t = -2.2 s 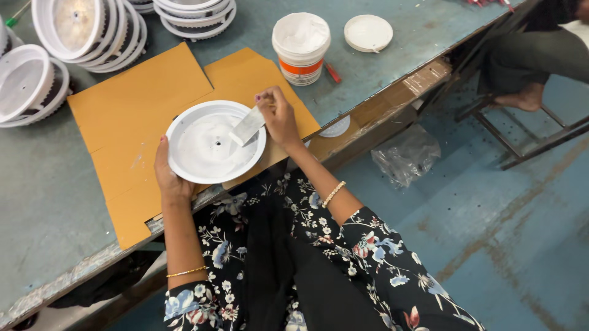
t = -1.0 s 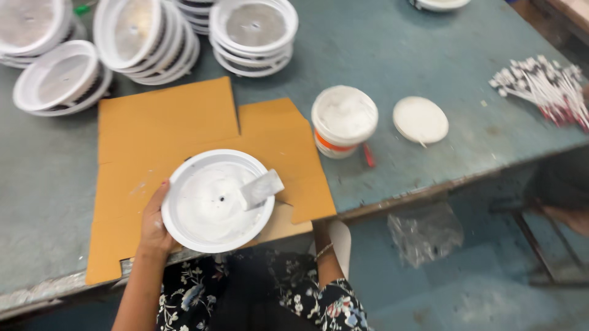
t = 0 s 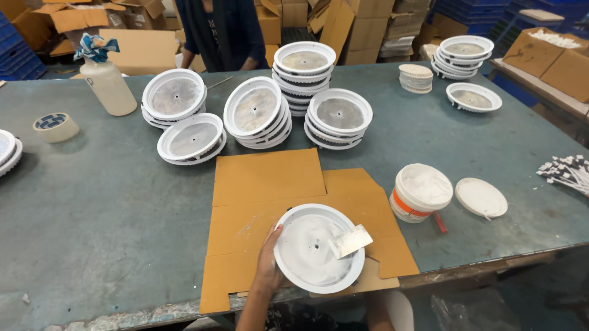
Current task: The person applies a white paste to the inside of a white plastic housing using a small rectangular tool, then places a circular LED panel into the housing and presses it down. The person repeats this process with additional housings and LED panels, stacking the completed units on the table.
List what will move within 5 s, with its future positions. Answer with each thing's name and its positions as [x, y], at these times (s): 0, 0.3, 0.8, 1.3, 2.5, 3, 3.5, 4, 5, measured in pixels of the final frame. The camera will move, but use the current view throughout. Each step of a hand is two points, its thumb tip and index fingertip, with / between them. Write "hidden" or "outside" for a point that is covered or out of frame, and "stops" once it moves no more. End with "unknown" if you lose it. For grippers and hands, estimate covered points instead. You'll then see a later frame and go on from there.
white round plastic housing: [318, 247] [307, 246] [304, 250] [302, 239] [292, 231] [299, 233] [332, 226] stops
stack of round LED panels: hidden hidden hidden outside [287, 162] [299, 164] stops
single round LED panel: hidden hidden hidden hidden hidden [305, 145] [327, 185] [329, 218] [320, 262]
red-handled screwdriver: [440, 222] [440, 222] [440, 222] [440, 222] [440, 222] [440, 222] [440, 222] [440, 222] [536, 224]
left hand: [279, 228]/[289, 219] [270, 226]/[282, 218] [268, 228]/[279, 220] [267, 221]/[277, 212] [260, 213]/[267, 203] [268, 216]/[274, 205] [265, 210]/[269, 202] [293, 228]/[295, 217] [292, 254]/[294, 245]
right hand: [357, 252]/[353, 249] [347, 249]/[343, 246] [354, 275]/[350, 272] outside [292, 153]/[294, 157] [320, 130]/[317, 133] [365, 165]/[346, 169] [374, 202]/[352, 207] [543, 231]/[551, 231]

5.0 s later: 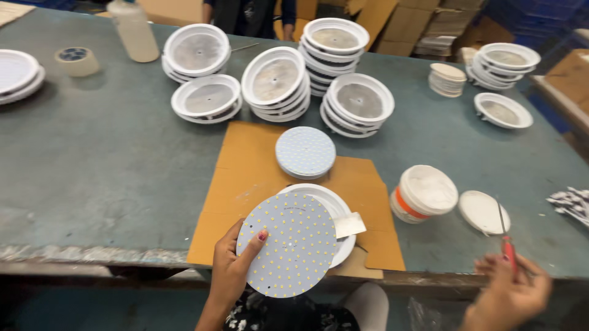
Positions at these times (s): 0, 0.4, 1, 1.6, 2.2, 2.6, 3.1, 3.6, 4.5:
single round LED panel: [287, 245] [276, 248] [248, 259] [209, 236] [262, 223] [222, 190] [183, 205] [219, 176] [259, 272]
red-handled screwdriver: [508, 250] [358, 248] [301, 240] [474, 247] [437, 229] stops
left hand: [263, 232]/[268, 225] [252, 238]/[258, 232] [228, 253]/[232, 241] [172, 234]/[181, 221] [209, 222]/[230, 218] [211, 197]/[207, 195] [141, 198]/[148, 201] [216, 188]/[211, 187] [197, 249]/[234, 232]
right hand: [503, 257]/[510, 258] [353, 250]/[360, 234] [293, 246]/[298, 227] [457, 234]/[471, 229] [333, 241]/[333, 218] [326, 228]/[335, 206] [304, 246]/[303, 230] [309, 256]/[305, 245] [299, 282]/[294, 271]

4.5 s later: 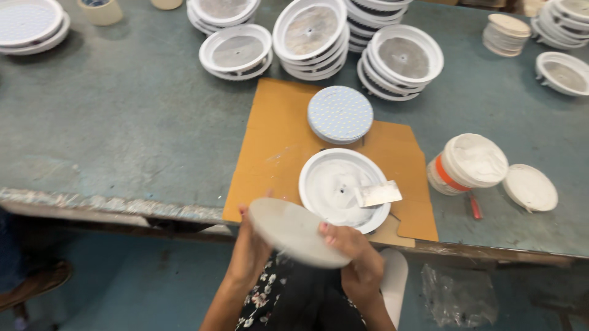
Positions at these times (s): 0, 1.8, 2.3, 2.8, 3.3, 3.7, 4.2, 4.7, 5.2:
small rectangular metal scraper: [379, 194] [467, 159] [474, 160] [480, 152] [409, 165] [339, 197] [460, 180] [479, 155] [484, 158]
single round LED panel: [299, 233] hidden [246, 199] [254, 200] [348, 186] [338, 197] [321, 200] [328, 198] [328, 199]
right hand: [337, 245]/[334, 234] [477, 159]/[460, 159] [471, 154]/[460, 144] [482, 143]/[484, 139] [420, 179]/[416, 157] [349, 230]/[338, 199] [465, 186]/[461, 182] [479, 159]/[469, 142] [482, 156]/[481, 140]

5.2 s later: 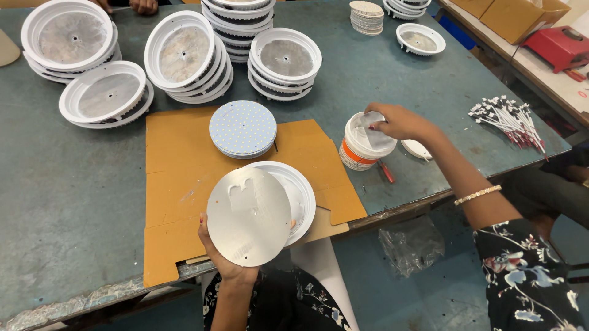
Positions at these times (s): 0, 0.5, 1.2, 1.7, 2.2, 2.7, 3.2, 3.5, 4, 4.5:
small rectangular metal scraper: [374, 129] [375, 120] [378, 128] [383, 120] [342, 130] [268, 202] [298, 180] [298, 192] [287, 216] [296, 218]
single round LED panel: [249, 216] [248, 217] [245, 215] [246, 214] [296, 198] [265, 202] [268, 213] [275, 212] [273, 209] [266, 213]
left hand: [199, 221]/[225, 197] [199, 221]/[220, 199] [196, 219]/[220, 195] [196, 214]/[221, 192] [251, 191]/[285, 171] [224, 205]/[249, 184] [251, 216]/[265, 176] [258, 208]/[273, 177] [236, 203]/[267, 186] [220, 201]/[255, 183]
right hand: [371, 128]/[367, 115] [373, 120]/[378, 111] [378, 130]/[380, 118] [385, 120]/[382, 112] [355, 135]/[347, 120] [287, 220]/[269, 199] [293, 184]/[290, 181] [289, 197]/[285, 184] [301, 223]/[283, 210] [305, 221]/[284, 205]

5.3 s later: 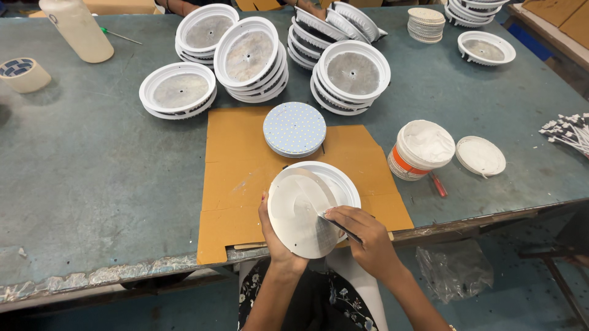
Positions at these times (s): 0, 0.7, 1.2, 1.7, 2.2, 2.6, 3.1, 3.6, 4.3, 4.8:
small rectangular metal scraper: [339, 227] [334, 219] [339, 205] [323, 232] [319, 240] [317, 239] [360, 221] [345, 212] [332, 193] [376, 193]
single round LED panel: [304, 212] [303, 205] [301, 208] [297, 208] [305, 213] [313, 217] [312, 209] [310, 203] [303, 209] [285, 206]
left hand: [261, 199]/[291, 183] [280, 204]/[300, 188] [288, 211]/[295, 179] [275, 213]/[295, 192] [275, 205]/[301, 188] [279, 200]/[314, 186] [281, 206]/[300, 185] [292, 209]/[304, 183] [274, 208]/[303, 186] [245, 206]/[274, 182]
right hand: [350, 230]/[329, 214] [330, 221]/[322, 208] [333, 209]/[329, 195] [326, 238]/[312, 224] [327, 243]/[308, 226] [329, 239]/[306, 224] [355, 222]/[349, 209] [336, 212]/[331, 201] [341, 193]/[329, 179] [373, 197]/[365, 182]

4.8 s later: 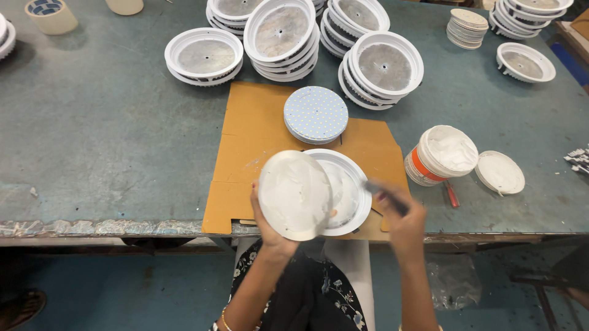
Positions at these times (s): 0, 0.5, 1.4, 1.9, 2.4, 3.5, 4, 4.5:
white round plastic housing: [329, 191] [332, 193] [237, 175] outside hidden hidden hidden hidden
small rectangular metal scraper: [386, 197] [408, 183] [410, 177] [409, 175] [403, 183] [402, 188] [402, 186] [402, 183]
single round LED panel: [294, 196] [338, 195] [238, 177] outside hidden hidden hidden hidden
left hand: [252, 188]/[284, 168] [353, 232]/[357, 184] [201, 196]/[205, 192] [135, 168]/[144, 152] [328, 267]/[323, 262] [265, 235]/[261, 235] [215, 250]/[212, 254] [246, 255]/[262, 238]
right hand: [382, 200]/[377, 184] [406, 184]/[407, 175] [409, 179]/[414, 170] [407, 177]/[411, 168] [403, 185]/[408, 178] [402, 188]/[404, 180] [401, 186]/[403, 178] [400, 183]/[402, 175]

